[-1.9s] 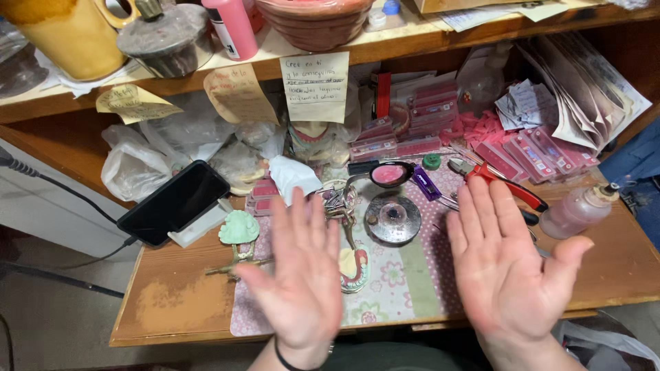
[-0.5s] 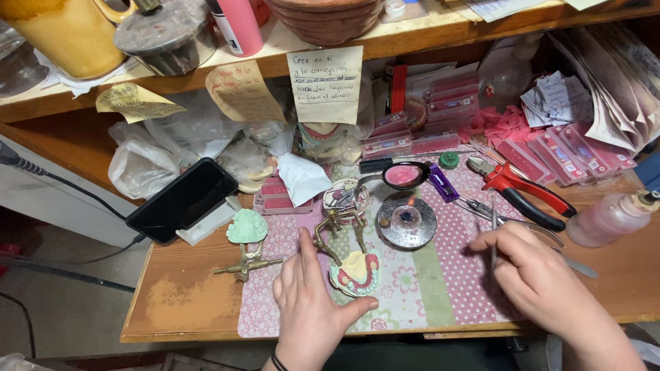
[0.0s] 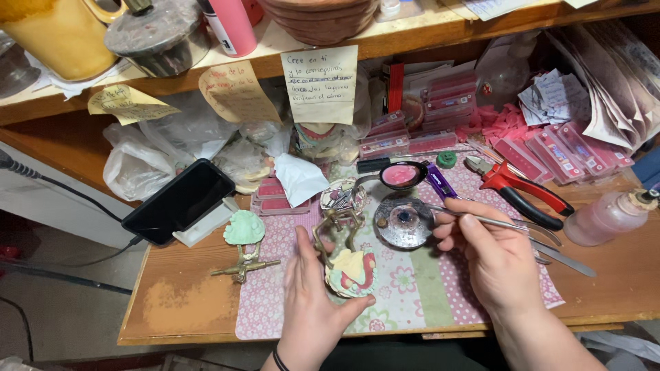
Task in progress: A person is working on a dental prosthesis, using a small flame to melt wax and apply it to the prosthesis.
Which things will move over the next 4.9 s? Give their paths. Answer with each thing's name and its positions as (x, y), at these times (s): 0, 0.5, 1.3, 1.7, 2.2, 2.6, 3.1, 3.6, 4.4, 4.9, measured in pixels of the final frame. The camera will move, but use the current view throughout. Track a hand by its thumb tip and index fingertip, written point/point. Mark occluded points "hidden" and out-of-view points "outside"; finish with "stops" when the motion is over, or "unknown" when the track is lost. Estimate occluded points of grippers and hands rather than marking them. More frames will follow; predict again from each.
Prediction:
dental cast with pink wax on brass articulator: (348, 260) (346, 257) (345, 228) (348, 229) stops
thin metal wax spatula: (476, 217) (473, 223) (467, 220) (470, 217) (480, 209) (473, 189) (477, 202) (463, 213) (434, 246) (438, 249)
left hand: (372, 301)/(298, 231) (370, 299)/(321, 232) (370, 270)/(326, 219) (367, 270)/(329, 222) (368, 266)/(330, 232) (368, 267)/(329, 237) (367, 267)/(329, 237) (363, 263)/(328, 237) (366, 270)/(335, 234) (362, 271)/(337, 224)
right hand: (464, 218)/(449, 203) (471, 219)/(446, 213) (475, 214)/(453, 213) (478, 210)/(454, 211) (485, 203)/(470, 203) (476, 183)/(464, 183) (488, 196)/(471, 196) (481, 208)/(465, 207) (444, 240)/(435, 242) (448, 245)/(442, 246)

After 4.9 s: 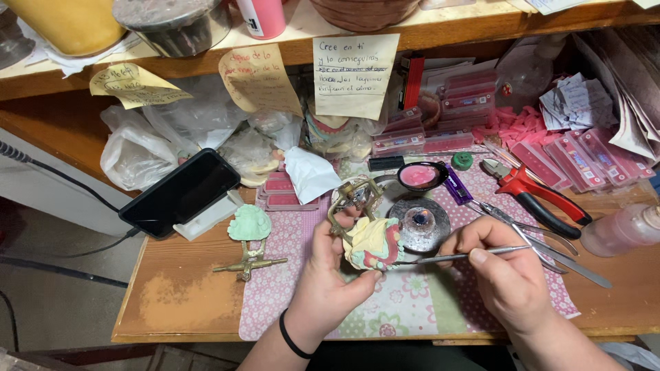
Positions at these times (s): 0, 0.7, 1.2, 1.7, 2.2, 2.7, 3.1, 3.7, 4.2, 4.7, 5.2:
thin metal wax spatula: (461, 256) (491, 194) (473, 222) (452, 242) (460, 245) (461, 246) (458, 245) (505, 204) (492, 187) (457, 238) (456, 241)
left hand: (377, 275)/(353, 225) (375, 272)/(341, 212) (374, 271)/(343, 210) (374, 273)/(339, 208) (372, 273)/(339, 208) (372, 271)/(339, 207) (371, 271)/(338, 208) (372, 272)/(336, 208) (368, 272)/(338, 210) (371, 276)/(347, 208) (370, 273)/(345, 208)
right hand: (473, 252)/(464, 253) (501, 186)/(485, 187) (497, 209)/(474, 216) (466, 231)/(453, 236) (475, 237)/(464, 241) (477, 239)/(465, 243) (470, 238)/(460, 243) (514, 197)/(491, 200) (507, 177)/(487, 181) (475, 217)/(457, 230) (464, 232)/(451, 237)

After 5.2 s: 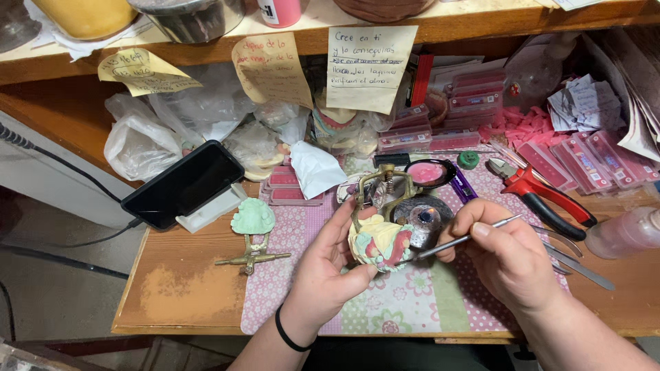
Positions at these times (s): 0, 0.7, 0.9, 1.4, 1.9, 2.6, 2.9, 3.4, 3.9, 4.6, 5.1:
thin metal wax spatula: (464, 238) (472, 251) (472, 257) (512, 183) (495, 184) (462, 238) (467, 243) (482, 248) (500, 182) (468, 238) (468, 242)
right hand: (473, 230)/(459, 234) (473, 248)/(464, 251) (475, 255)/(468, 258) (536, 170)/(506, 175) (514, 174)/(494, 177) (480, 226)/(464, 234) (484, 237)/(470, 242) (494, 248)/(479, 249) (521, 168)/(494, 174) (483, 227)/(463, 236) (484, 233)/(463, 238)

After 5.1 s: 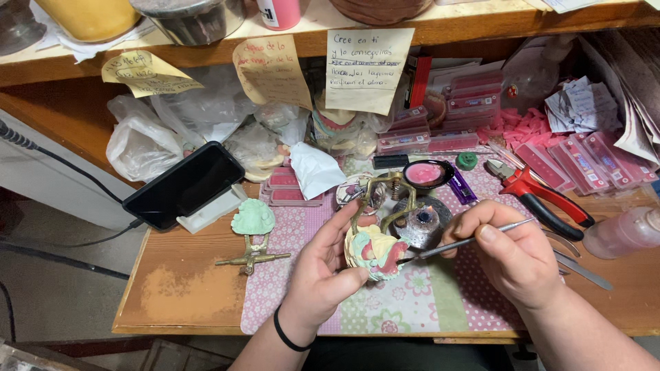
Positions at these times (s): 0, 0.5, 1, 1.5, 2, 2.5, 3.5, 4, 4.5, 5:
dental cast with pink wax on brass articulator: (376, 236) (377, 236) (375, 235) (370, 228) (371, 225) (370, 224) (371, 223) (372, 227) stops
thin metal wax spatula: (465, 241) (472, 255) (509, 228) (492, 214) (492, 215) (493, 214) (492, 214) (468, 262) (470, 272) (510, 196)
left hand: (368, 274)/(354, 207) (369, 273)/(355, 206) (367, 271)/(352, 206) (364, 267)/(343, 204) stops
right hand: (481, 232)/(461, 238) (488, 254)/(470, 255) (525, 216)/(491, 221) (502, 200)/(485, 208) (498, 204)/(487, 209) (502, 202)/(488, 208) (501, 202)/(488, 208) (474, 265)/(456, 262) (474, 275)/(456, 273) (519, 188)/(501, 188)

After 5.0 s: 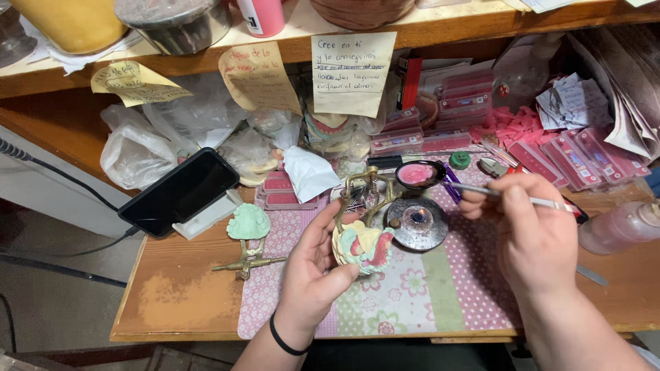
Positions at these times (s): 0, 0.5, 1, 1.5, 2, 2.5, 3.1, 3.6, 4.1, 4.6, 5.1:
dental cast with pink wax on brass articulator: (364, 230) (365, 231) (366, 233) (365, 232) (365, 233) (364, 228) (359, 222) (362, 224) (364, 224) (365, 224) (350, 229)
thin metal wax spatula: (503, 195) (504, 192) (457, 250) (459, 252) (453, 267) (456, 275) (459, 280) (458, 263) (461, 277) (462, 277) (506, 202)
left hand: (359, 268)/(338, 207) (359, 268)/(339, 207) (357, 269)/(341, 207) (355, 269)/(340, 207) (357, 269)/(340, 207) (359, 269)/(337, 206) (357, 267)/(322, 208) (364, 266)/(329, 207) (362, 268)/(330, 212) (364, 268)/(333, 212) (365, 269)/(329, 242)
right hand: (512, 186)/(494, 187) (512, 180)/(492, 183) (463, 248)/(447, 250) (468, 253)/(451, 251) (459, 275)/(435, 267) (458, 290)/(433, 273) (463, 295)/(439, 277) (465, 266)/(444, 267) (457, 278)/(443, 275) (457, 279)/(441, 276) (526, 190)/(503, 192)

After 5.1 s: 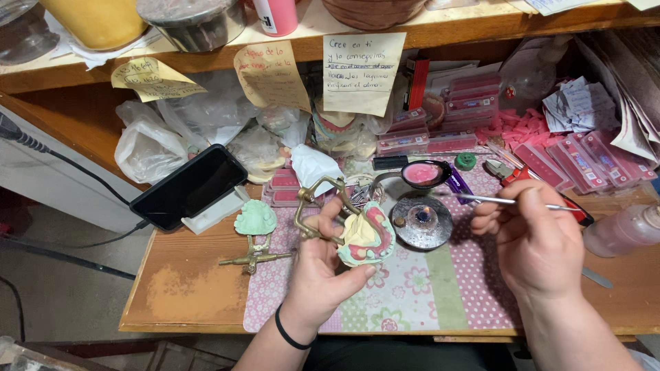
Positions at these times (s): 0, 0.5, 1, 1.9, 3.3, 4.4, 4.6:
dental cast with pink wax on brass articulator: (355, 227) (360, 228) (362, 240) (364, 243) (362, 236) stops
thin metal wax spatula: (510, 202) (489, 211) (498, 189) (465, 253) (460, 251) (507, 249) (496, 186)
left hand: (369, 267)/(334, 239) (366, 266)/(339, 239) (381, 273)/(377, 234) (383, 271)/(353, 235) (375, 276)/(338, 214) (383, 273)/(352, 208) (380, 272)/(350, 201)
right hand: (530, 191)/(508, 193) (504, 197)/(489, 205) (506, 177)/(495, 183) (477, 250)/(459, 251) (486, 242)/(464, 245) (502, 239)/(484, 249) (510, 176)/(491, 179)

